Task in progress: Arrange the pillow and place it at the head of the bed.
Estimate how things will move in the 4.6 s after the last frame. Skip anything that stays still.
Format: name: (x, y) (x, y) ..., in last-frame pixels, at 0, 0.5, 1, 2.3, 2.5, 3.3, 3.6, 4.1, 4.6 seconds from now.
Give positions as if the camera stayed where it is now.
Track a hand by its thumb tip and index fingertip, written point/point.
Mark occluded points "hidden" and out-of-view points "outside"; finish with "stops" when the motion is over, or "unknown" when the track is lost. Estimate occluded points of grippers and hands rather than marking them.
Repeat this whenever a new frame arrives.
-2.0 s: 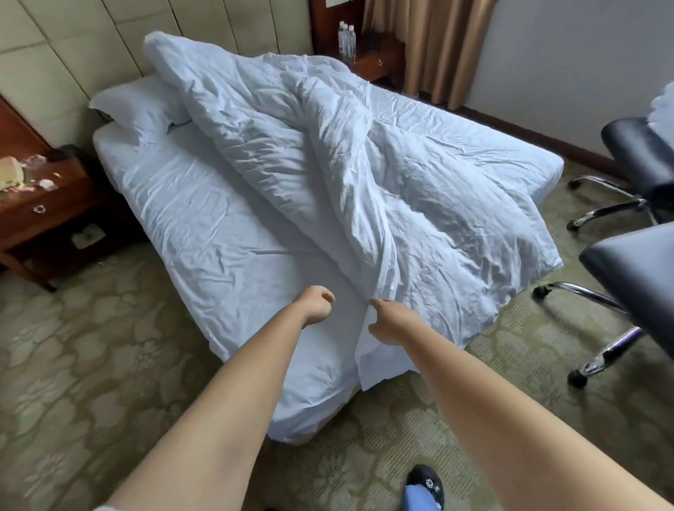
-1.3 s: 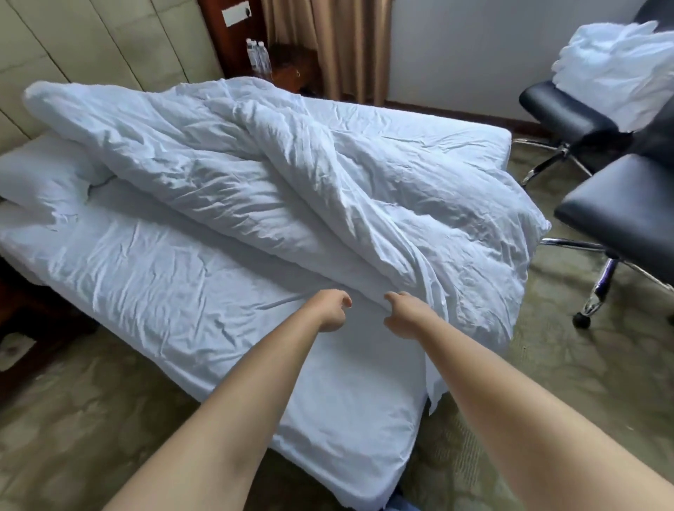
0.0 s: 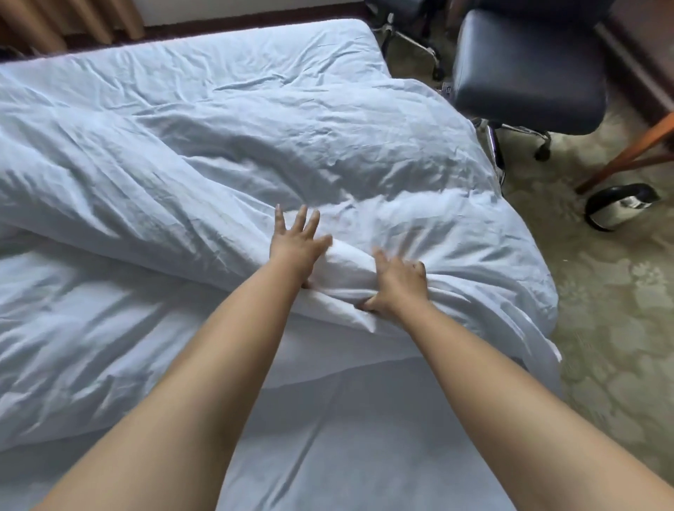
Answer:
white duvet: (242, 221) (229, 228) (188, 260) (5, 315) (5, 315) (2, 259) outside outside outside
left hand: (302, 259)/(324, 232) (259, 358)/(242, 310) (250, 478)/(258, 421) outside outside (14, 256)/(51, 241) outside outside outside
right hand: (360, 301)/(378, 250) (361, 338)/(350, 331) (386, 438)/(364, 417) outside (83, 446)/(93, 399) (9, 349)/(46, 324) (20, 337)/(29, 327) (37, 469)/(43, 451) outside

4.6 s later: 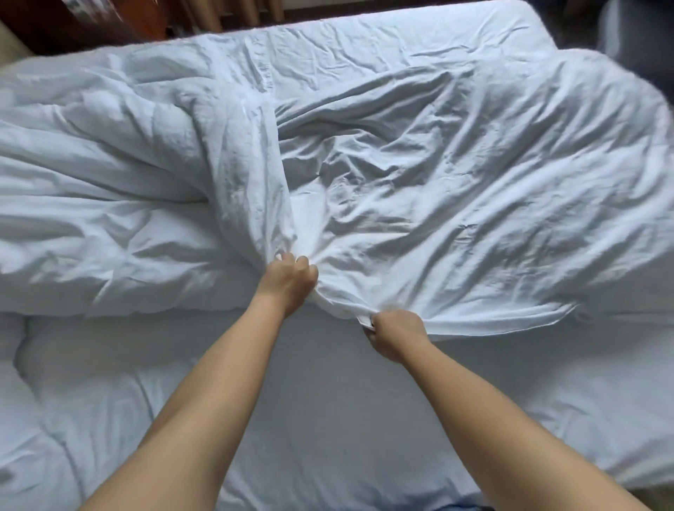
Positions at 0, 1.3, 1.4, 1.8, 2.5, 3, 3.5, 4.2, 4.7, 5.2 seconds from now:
white duvet: (326, 200) (308, 228) (290, 222) (203, 198) (233, 170) (233, 164) (177, 175) (175, 230) (117, 226) (55, 211)
left hand: (274, 320)/(289, 303) (231, 320)/(252, 300) (213, 296)/(237, 279) (139, 228)/(171, 221) (186, 162)/(208, 154) (195, 124)/(230, 113) (77, 201)/(99, 177) (81, 329)/(107, 308) outside/(14, 231) outside
right hand: (365, 319)/(374, 320) (324, 343)/(320, 305) (303, 323)/(302, 283) (203, 257)/(221, 221) (238, 191)/(267, 175) (196, 195)/(202, 180) (164, 221)/(159, 215) (174, 325)/(177, 297) (62, 287)/(98, 252) (13, 268)/(61, 224)

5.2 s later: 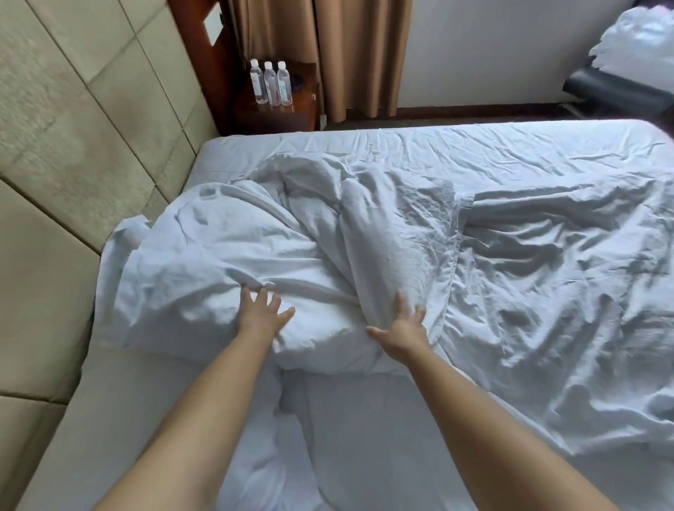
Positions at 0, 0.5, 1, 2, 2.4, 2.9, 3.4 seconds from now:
white duvet: (421, 279) (450, 277) (518, 374) (435, 323) (455, 322) (437, 286) (388, 344)
left hand: (267, 330)/(289, 304) (280, 283)/(285, 275) outside/(285, 472) (259, 322)/(195, 286) (264, 298)/(242, 299) (75, 169)/(48, 178) (192, 351)/(134, 321)
right hand: (369, 326)/(401, 289) (353, 256)/(359, 227) (394, 487)/(374, 446) (366, 311)/(392, 319) (315, 322)/(316, 326) (232, 275)/(232, 276) (238, 365)/(272, 340)

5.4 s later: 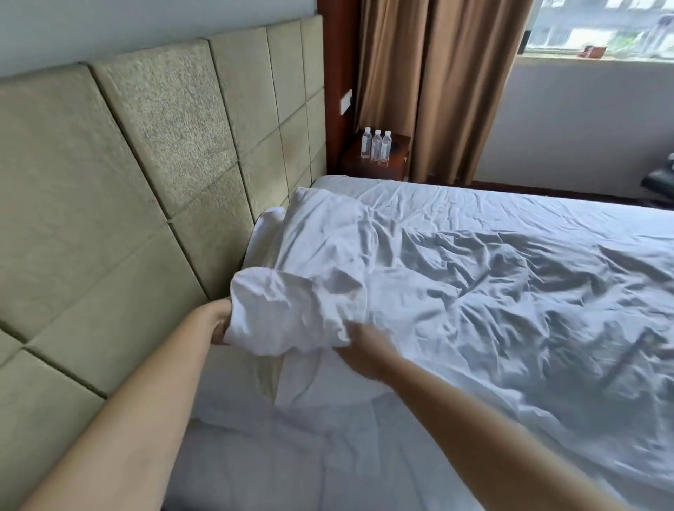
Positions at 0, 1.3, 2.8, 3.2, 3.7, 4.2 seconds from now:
white duvet: (484, 321) (434, 309) (418, 266) (423, 281) (420, 288) (422, 293)
left hand: (254, 311)/(262, 315) (290, 271)/(258, 269) (274, 244)/(249, 249) (277, 257)/(256, 271) (236, 318)/(251, 311) (238, 303)/(231, 296)
right hand: (333, 345)/(339, 336) (325, 295)/(336, 287) (299, 268)/(319, 251) (326, 292)/(329, 284) (327, 300)/(325, 288) (325, 326)/(319, 333)

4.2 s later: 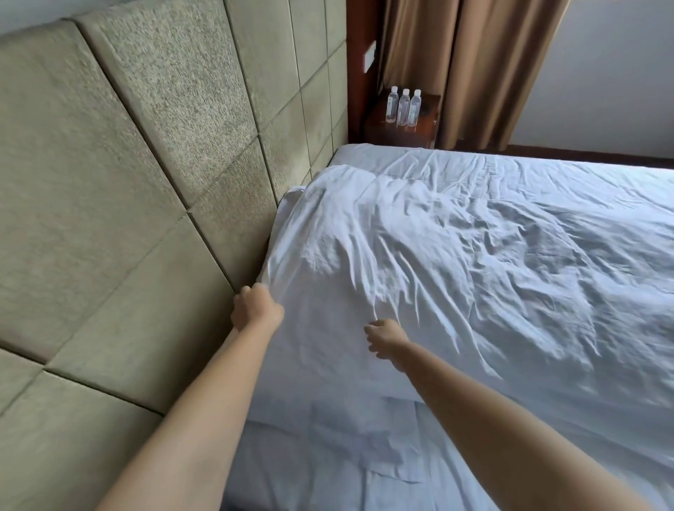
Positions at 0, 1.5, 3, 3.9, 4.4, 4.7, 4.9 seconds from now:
white duvet: (484, 295) (530, 281) (490, 280) (483, 287) (507, 289) stops
left hand: (270, 304)/(261, 295) (355, 179)/(358, 176) (280, 254)/(282, 244) (271, 294)/(276, 299) (315, 299)/(312, 308) (373, 329)/(353, 322) (427, 352)/(415, 343)
right hand: (368, 330)/(361, 337) (453, 209)/(447, 211) (393, 267)/(390, 249) (363, 311)/(362, 315) (415, 325)/(398, 333) (463, 356)/(447, 362) (501, 370)/(482, 372)

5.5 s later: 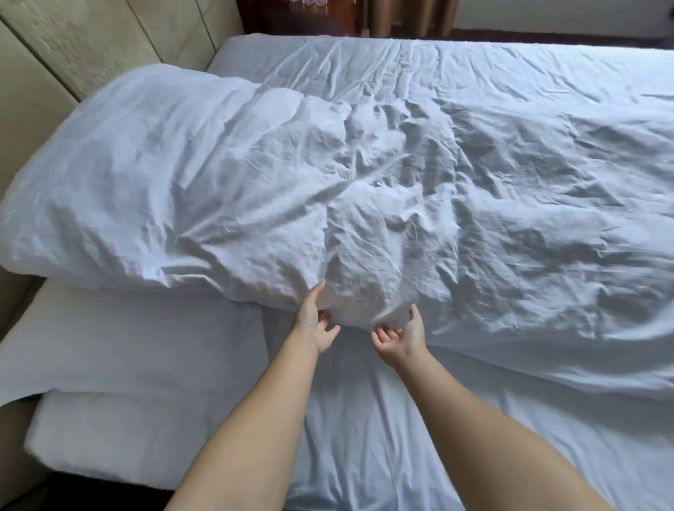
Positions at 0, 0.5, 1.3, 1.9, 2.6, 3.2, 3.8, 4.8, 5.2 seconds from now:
white duvet: (390, 211) (401, 202) (423, 189) (405, 209) (409, 202) (419, 206) (416, 212) (406, 209) (409, 211)
left hand: (329, 281)/(331, 291) (351, 227)/(351, 224) (371, 195)/(385, 183) (347, 270)/(327, 283) (338, 269)/(338, 265) (343, 283)/(342, 278) (363, 275)/(369, 281) (319, 276)/(315, 283) (363, 306)/(356, 309)
right hand: (406, 300)/(384, 318) (457, 227)/(445, 227) (481, 190)/(479, 180) (461, 280)/(464, 299) (461, 291)/(454, 282) (487, 267)/(478, 273) (455, 322)/(433, 315) (424, 298)/(424, 298) (413, 312)/(408, 323)

